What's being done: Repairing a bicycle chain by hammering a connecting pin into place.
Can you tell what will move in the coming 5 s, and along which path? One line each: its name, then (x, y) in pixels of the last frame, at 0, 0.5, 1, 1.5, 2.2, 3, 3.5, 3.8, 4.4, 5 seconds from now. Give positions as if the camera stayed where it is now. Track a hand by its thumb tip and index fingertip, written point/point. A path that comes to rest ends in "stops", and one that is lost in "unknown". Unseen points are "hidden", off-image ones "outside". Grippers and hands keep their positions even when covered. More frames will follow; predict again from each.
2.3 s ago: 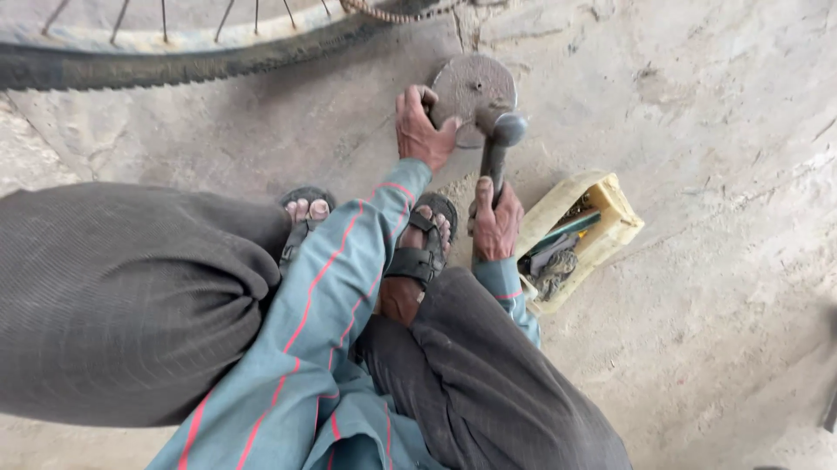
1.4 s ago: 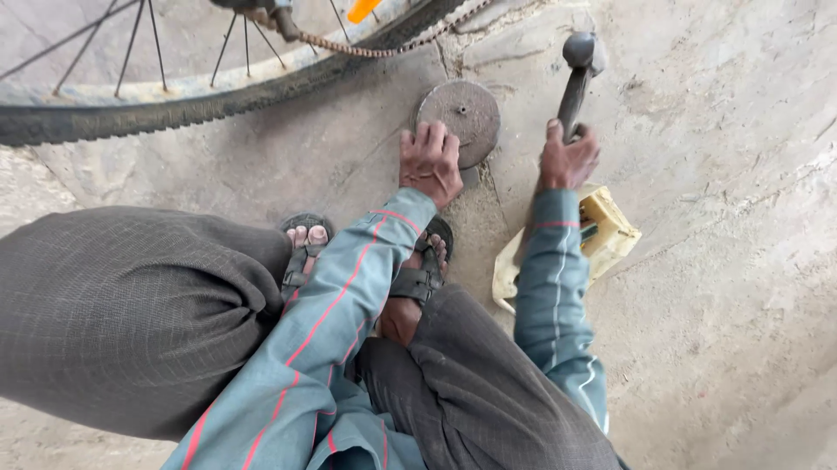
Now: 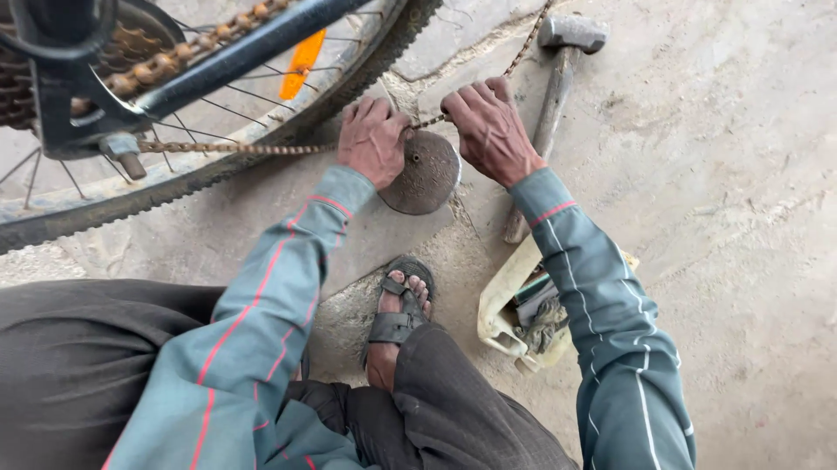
rusty bicycle chain: (425, 123) (407, 160) (413, 154) (382, 107) (409, 154) (403, 160) (392, 133) (385, 110) (405, 130) (410, 141)
left hand: (401, 130)/(401, 106) (379, 171)/(380, 157) (379, 159)/(389, 137) (360, 121)/(361, 113) (388, 162)/(385, 160) (377, 180)/(352, 200) (367, 152)/(354, 144) (361, 113)/(341, 122) (379, 112)/(361, 115) (378, 130)/(362, 130)
right hand: (461, 116)/(451, 109) (443, 144)/(437, 155) (432, 142)/(443, 149) (399, 104)/(404, 104) (430, 140)/(436, 141) (445, 140)/(449, 142) (432, 134)/(436, 138) (433, 108)/(431, 108) (436, 132)/(443, 144) (429, 147)/(438, 150)

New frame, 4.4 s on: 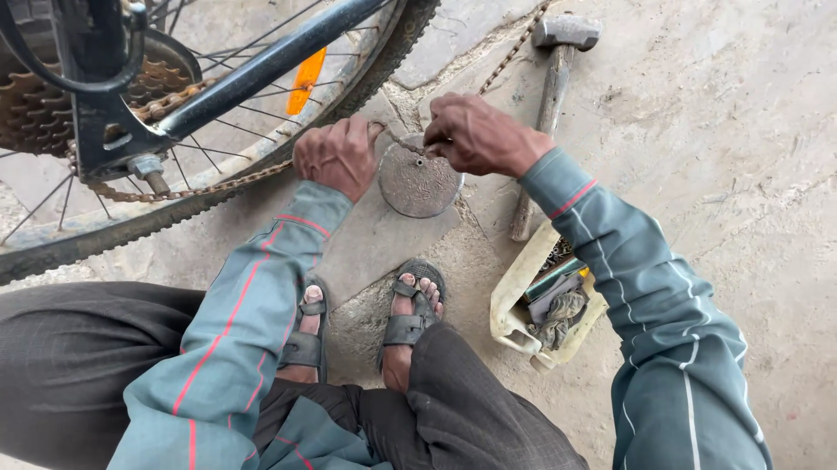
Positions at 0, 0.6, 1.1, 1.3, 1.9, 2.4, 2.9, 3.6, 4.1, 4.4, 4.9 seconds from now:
rusty bicycle chain: (407, 144) (412, 155) (403, 161) (413, 166) (410, 170) (408, 169) (412, 168) (411, 173) (416, 175) (415, 177) (421, 184)
left hand: (380, 128)/(364, 132) (381, 146)/(366, 146) (363, 163)/(366, 149) (396, 166)/(396, 142) (399, 180)/(383, 179) (391, 178)/(380, 166) (390, 180)/(373, 179) (398, 183)/(374, 166) (399, 184)/(376, 166) (399, 188)/(371, 171) (315, 208)/(327, 197)
right hand: (436, 143)/(443, 154) (431, 158)/(439, 161) (427, 158)/(432, 157) (431, 157)/(434, 159) (430, 152)/(439, 150) (434, 153)/(436, 150) (439, 149)/(438, 150) (435, 143)/(440, 152) (440, 156)/(435, 153) stops

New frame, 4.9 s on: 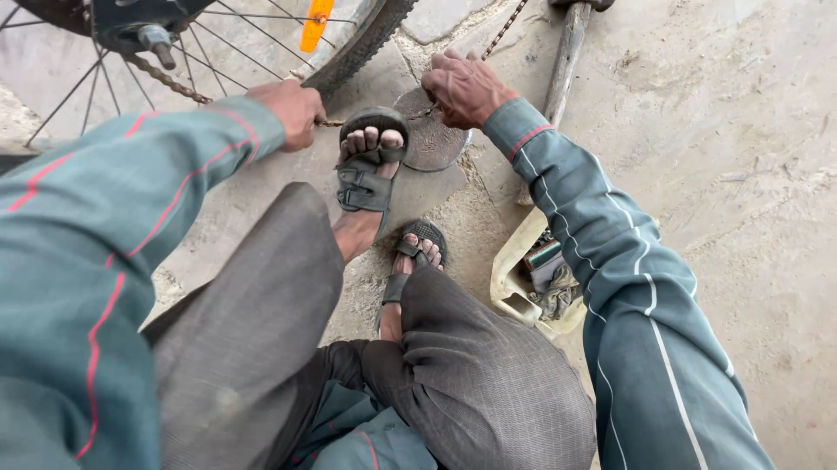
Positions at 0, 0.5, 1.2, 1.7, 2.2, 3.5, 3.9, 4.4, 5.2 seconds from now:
rusty bicycle chain: (416, 115) (407, 97) (408, 97) (396, 71) (401, 66) (389, 52) (391, 50) (396, 52) (416, 26)
round metal anvil block: (430, 131) (430, 131) (430, 131) (430, 131) (430, 131) (399, 70) (410, 59) stops
left hand: (306, 131)/(320, 124) (340, 77)/(340, 82) (392, 101)/(385, 93) (375, 77)/(358, 64) (377, 84)/(367, 67) (383, 59)/(364, 52) (381, 60)/(363, 51) (380, 66)/(356, 53) (383, 37)/(371, 8)
right hand: (432, 91)/(443, 93) (439, 80)/(432, 78) (431, 79)/(429, 75) (420, 57)/(428, 60) (424, 67)/(428, 58) (426, 36)/(402, 10) (409, 36)/(407, 22) (415, 43)/(409, 27) (480, 68)/(494, 61)

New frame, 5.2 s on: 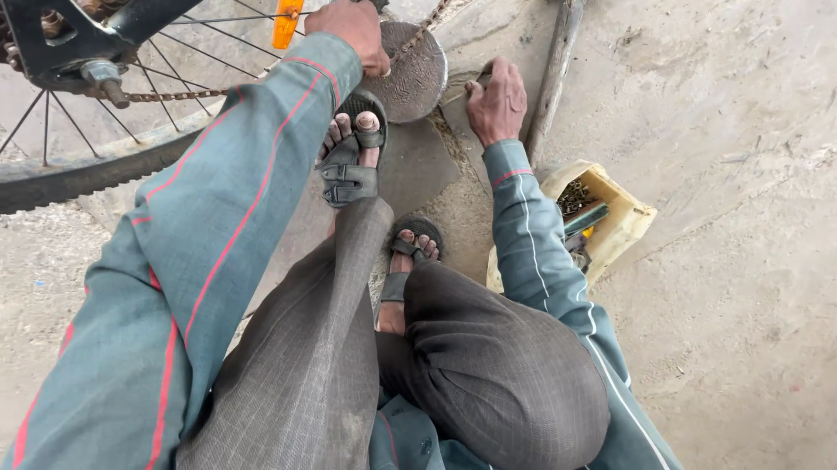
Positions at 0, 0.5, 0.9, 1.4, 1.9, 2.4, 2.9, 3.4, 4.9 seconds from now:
rusty bicycle chain: (405, 47) (409, 44) (404, 41) (413, 47) (410, 66) (397, 72) (401, 53) (392, 65) (386, 61)
left hand: (372, 60)/(359, 30) (370, 60)/(359, 32) (369, 57)/(353, 39) (381, 62)/(370, 39) (382, 79)/(382, 60) (376, 103)/(370, 87) (390, 74)/(391, 63) (390, 74)/(384, 68) (392, 89)/(382, 60)
right hand: (474, 82)/(487, 76) (472, 84)/(479, 76) (462, 102)/(469, 87) (460, 92)/(468, 82) (426, 59)/(422, 53) (410, 50)/(409, 49) (407, 53)/(405, 49) (406, 58)/(400, 52) (396, 59)/(385, 47)

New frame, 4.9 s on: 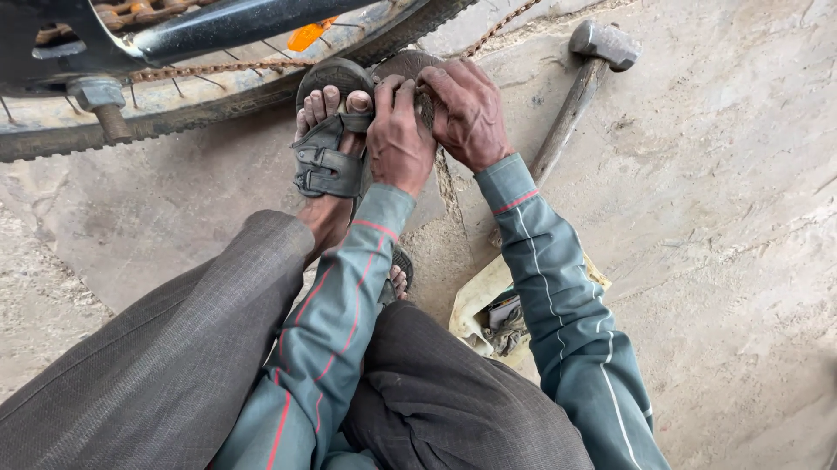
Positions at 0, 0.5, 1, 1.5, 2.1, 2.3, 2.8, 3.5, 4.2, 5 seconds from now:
rusty bicycle chain: (418, 86) (402, 91) (416, 84) (425, 83) (434, 86) (435, 86) (437, 82) (429, 89) (422, 89) (427, 73)
left hand: (414, 113)/(411, 80) (286, 69)/(279, 87) (303, 47)/(313, 57) (409, 99)/(414, 85) (410, 113)/(411, 92) (409, 121)/(408, 93) (409, 105)/(407, 91) (406, 102)/(408, 95) (413, 107)/(413, 91) (417, 94)/(406, 90)
right hand: (433, 89)/(425, 75) (441, 92)/(428, 75) (453, 95)/(437, 74) (451, 93)/(437, 74) (458, 71)/(453, 67) (460, 72)/(455, 65) (451, 79)/(444, 74) (435, 88)/(431, 78) (426, 95)/(425, 78) (554, 103)/(602, 100)

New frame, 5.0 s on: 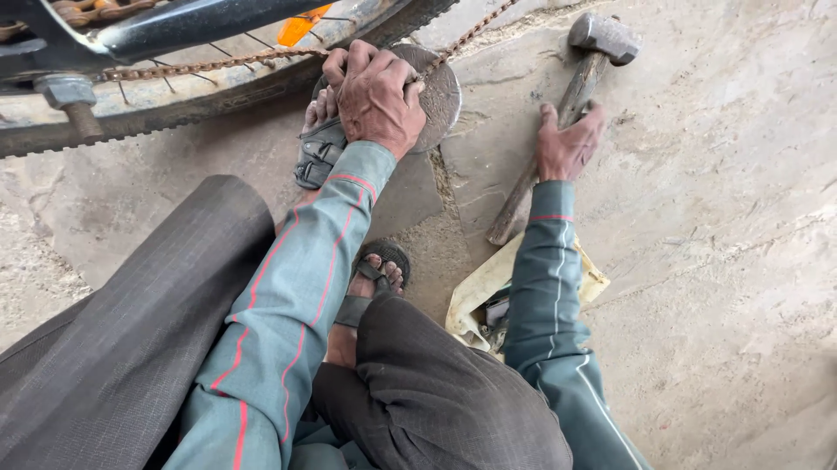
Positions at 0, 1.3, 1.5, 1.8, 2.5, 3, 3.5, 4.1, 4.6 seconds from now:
hammer with wooden handle: (566, 117) (464, 170) (463, 175) (467, 174) (466, 180) (529, 161) (533, 170) stops
rusty bicycle chain: (432, 68) (413, 59) (421, 62) (417, 65) (421, 67) (431, 75) (427, 104) stops
left hand: (421, 88)/(410, 84) (410, 91)/(402, 90) (412, 86)/(404, 87) (414, 84)/(406, 85) (413, 85)/(407, 89) (415, 95)/(414, 94) (410, 84)/(413, 83) (482, 230)/(483, 224) (470, 264)/(467, 258)
right hand: (560, 102)/(609, 100) (442, 149)/(459, 158) (444, 160)/(464, 152) (451, 160)/(465, 160) (451, 166)/(465, 160) (521, 135)/(544, 140) (477, 153)/(503, 138) (539, 309)/(553, 304) (500, 295)/(544, 291)

